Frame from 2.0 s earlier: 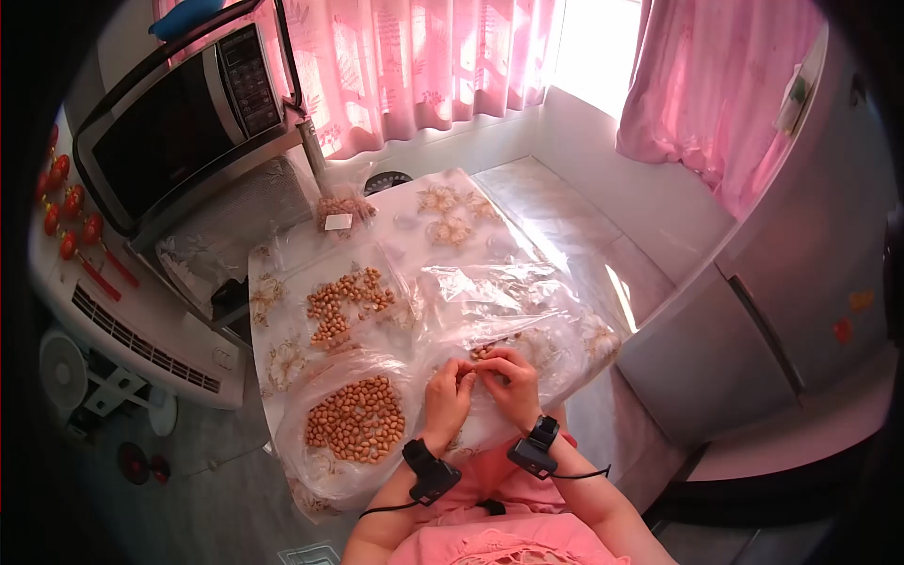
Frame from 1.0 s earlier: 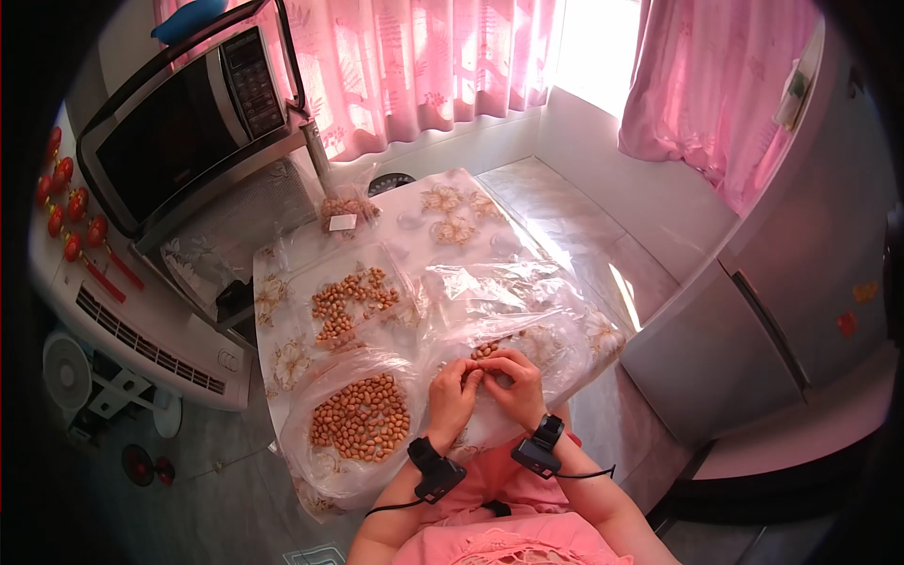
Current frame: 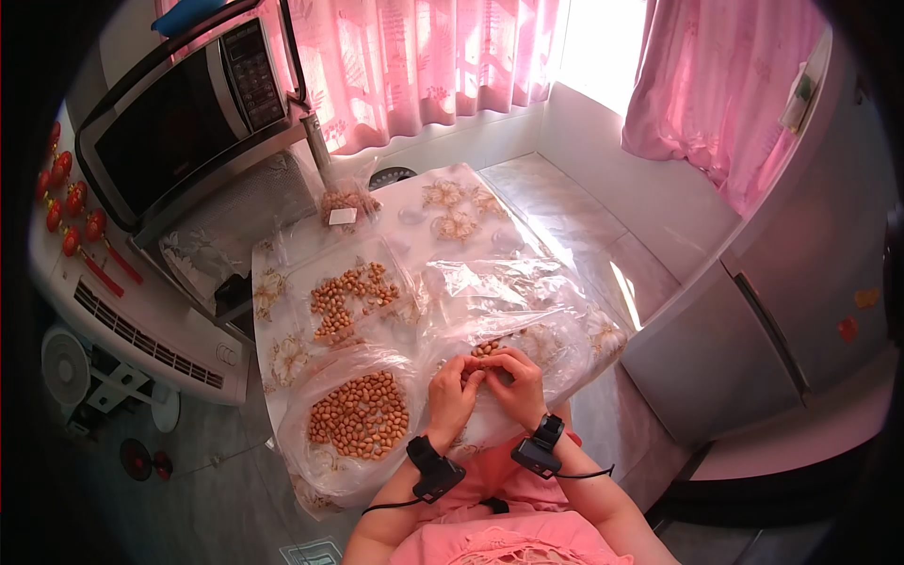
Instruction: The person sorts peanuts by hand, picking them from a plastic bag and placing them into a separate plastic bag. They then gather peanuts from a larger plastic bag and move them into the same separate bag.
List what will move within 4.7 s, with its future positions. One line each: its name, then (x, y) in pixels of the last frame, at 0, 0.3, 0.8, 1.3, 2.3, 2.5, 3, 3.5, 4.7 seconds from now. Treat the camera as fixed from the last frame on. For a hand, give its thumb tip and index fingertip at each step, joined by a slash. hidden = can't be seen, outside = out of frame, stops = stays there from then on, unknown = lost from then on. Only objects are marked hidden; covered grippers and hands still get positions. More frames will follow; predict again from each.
small handful of peanuts: (479, 363) (480, 362) (479, 362) (478, 362) (478, 363) (480, 364) (470, 369) (395, 404) hidden
left hand: (482, 371)/(477, 364) (476, 369)/(475, 362) (469, 367)/(470, 360) (467, 369)/(471, 360) (472, 368)/(472, 360) (473, 369)/(475, 364) (469, 363)/(470, 366) (398, 403)/(394, 402) (474, 397)/(480, 388)

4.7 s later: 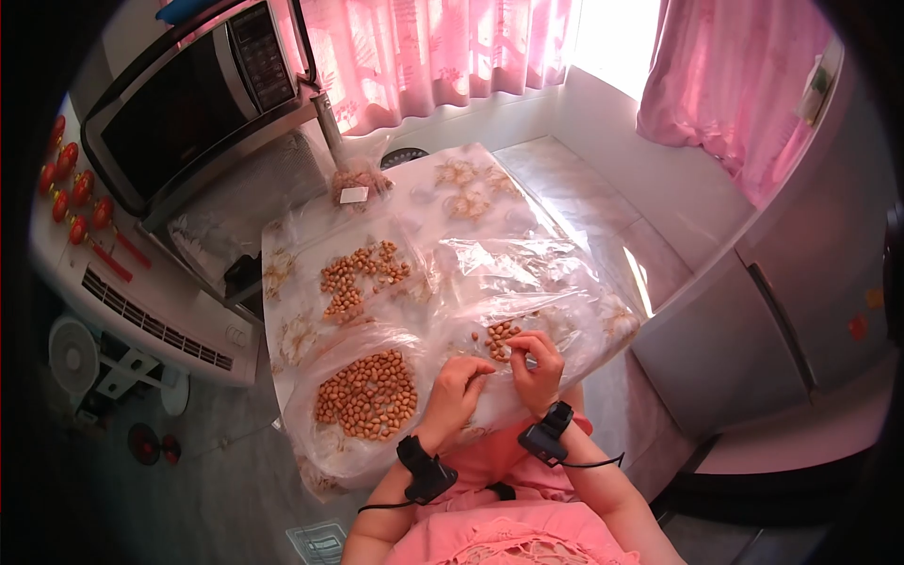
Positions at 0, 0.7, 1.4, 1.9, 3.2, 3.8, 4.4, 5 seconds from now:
right hand: (516, 348)/(512, 342) (502, 354)/(500, 347) (493, 356)/(494, 346) (494, 356)/(494, 347) (496, 358)/(495, 344) (492, 364)/(493, 346) (491, 367)/(490, 351) (502, 350)/(498, 340)

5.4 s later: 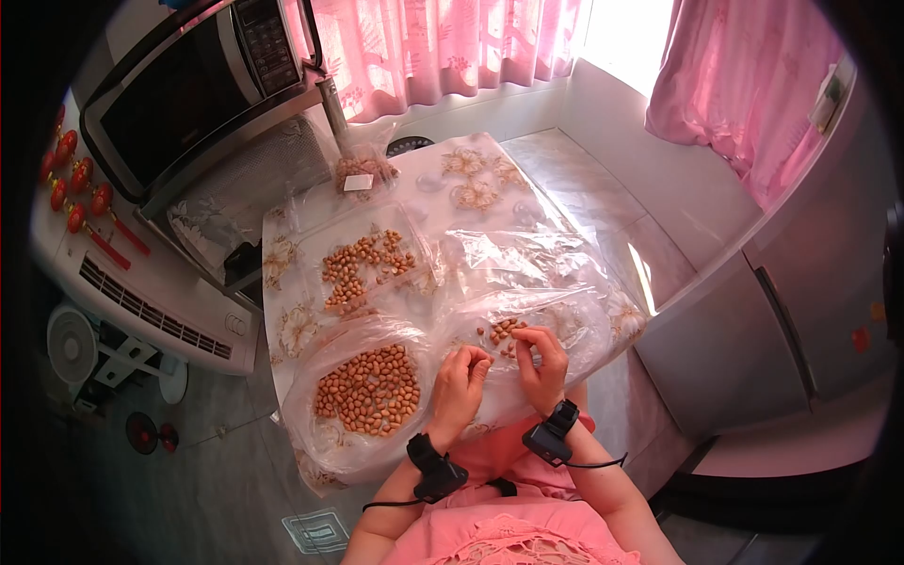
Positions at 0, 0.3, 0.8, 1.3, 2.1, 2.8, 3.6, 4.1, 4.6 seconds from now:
left hand: (487, 359)/(484, 360) (487, 360)/(484, 360) (487, 360)/(483, 358) (419, 377)/(414, 374) (376, 380)/(368, 379) (487, 364)/(481, 358) stops

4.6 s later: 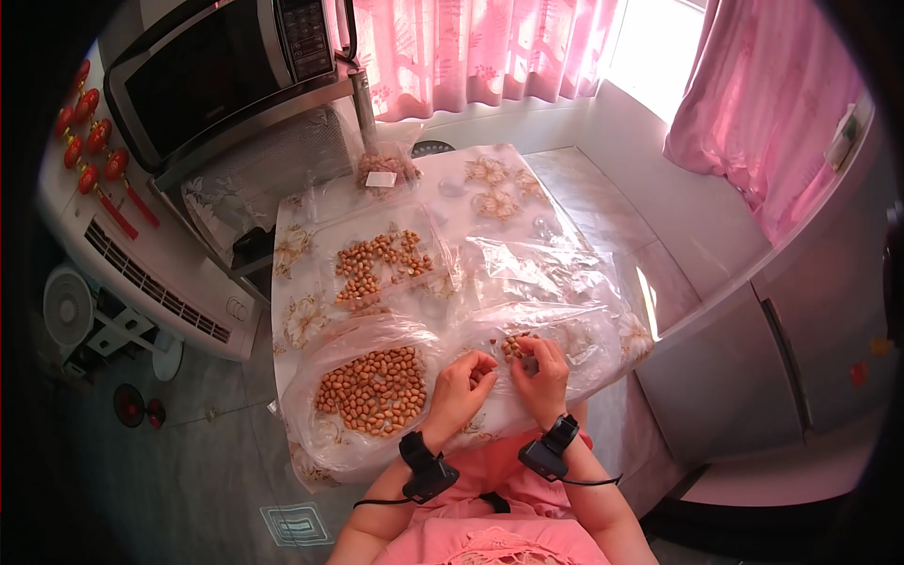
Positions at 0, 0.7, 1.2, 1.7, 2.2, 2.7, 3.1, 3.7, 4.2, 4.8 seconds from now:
right hand: (518, 358)/(522, 343) (519, 357)/(519, 343) (519, 356)/(519, 343) (519, 356)/(522, 341) (520, 356)/(524, 341) (508, 364)/(514, 344) (504, 369)/(510, 346) (503, 370)/(508, 348) (512, 368)/(511, 352) (512, 369)/(509, 361)

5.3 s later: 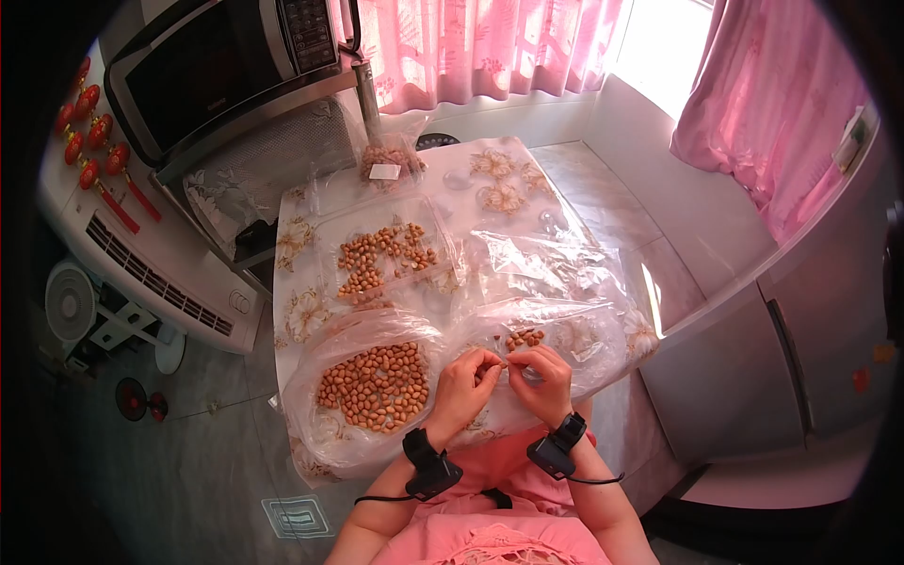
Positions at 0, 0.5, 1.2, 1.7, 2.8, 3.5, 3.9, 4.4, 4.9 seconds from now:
peanut: (504, 364) (504, 365) (502, 362) (502, 362) (487, 384) (360, 406) hidden hidden hidden

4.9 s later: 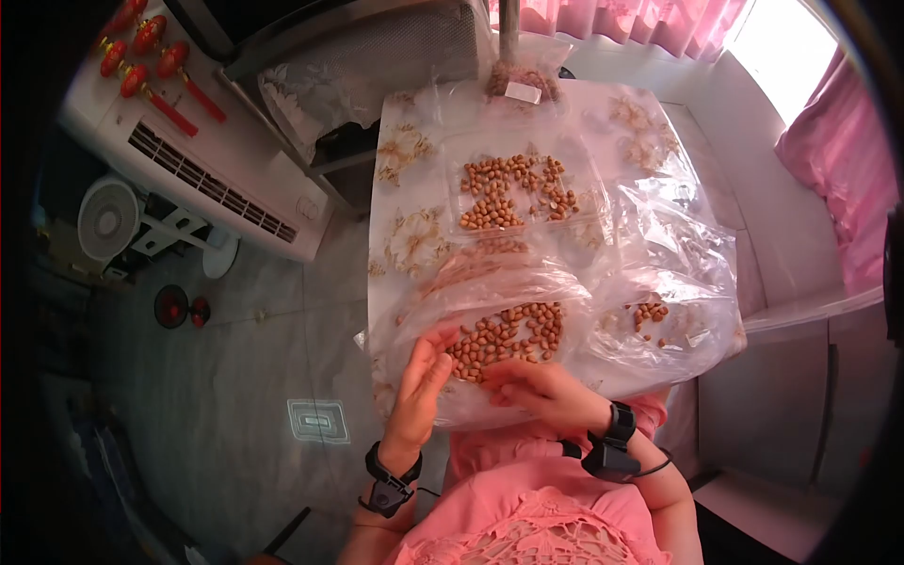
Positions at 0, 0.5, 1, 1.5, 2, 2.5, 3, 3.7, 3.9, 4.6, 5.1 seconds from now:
large pile of peanuts: (501, 340) (503, 340) (488, 334) (479, 333) (482, 327) (488, 334) stops
left hand: (443, 354)/(453, 330) (451, 355)/(458, 330) (435, 333)/(452, 306) (427, 322)/(447, 299) (419, 320)/(440, 298) (423, 318)/(447, 304) (430, 319)/(451, 305) (434, 320)/(454, 306) (434, 321)/(456, 310) (435, 329)/(458, 314) (423, 327)/(446, 308)
right hand: (511, 384)/(493, 367) (549, 339)/(540, 310) (518, 371)/(498, 350) (506, 354)/(492, 326) (489, 379)/(475, 341) (534, 337)/(529, 306) (536, 337)/(532, 309) (534, 337)/(532, 310) (535, 337)/(533, 310) (536, 339)/(532, 312) (543, 346)/(538, 321)

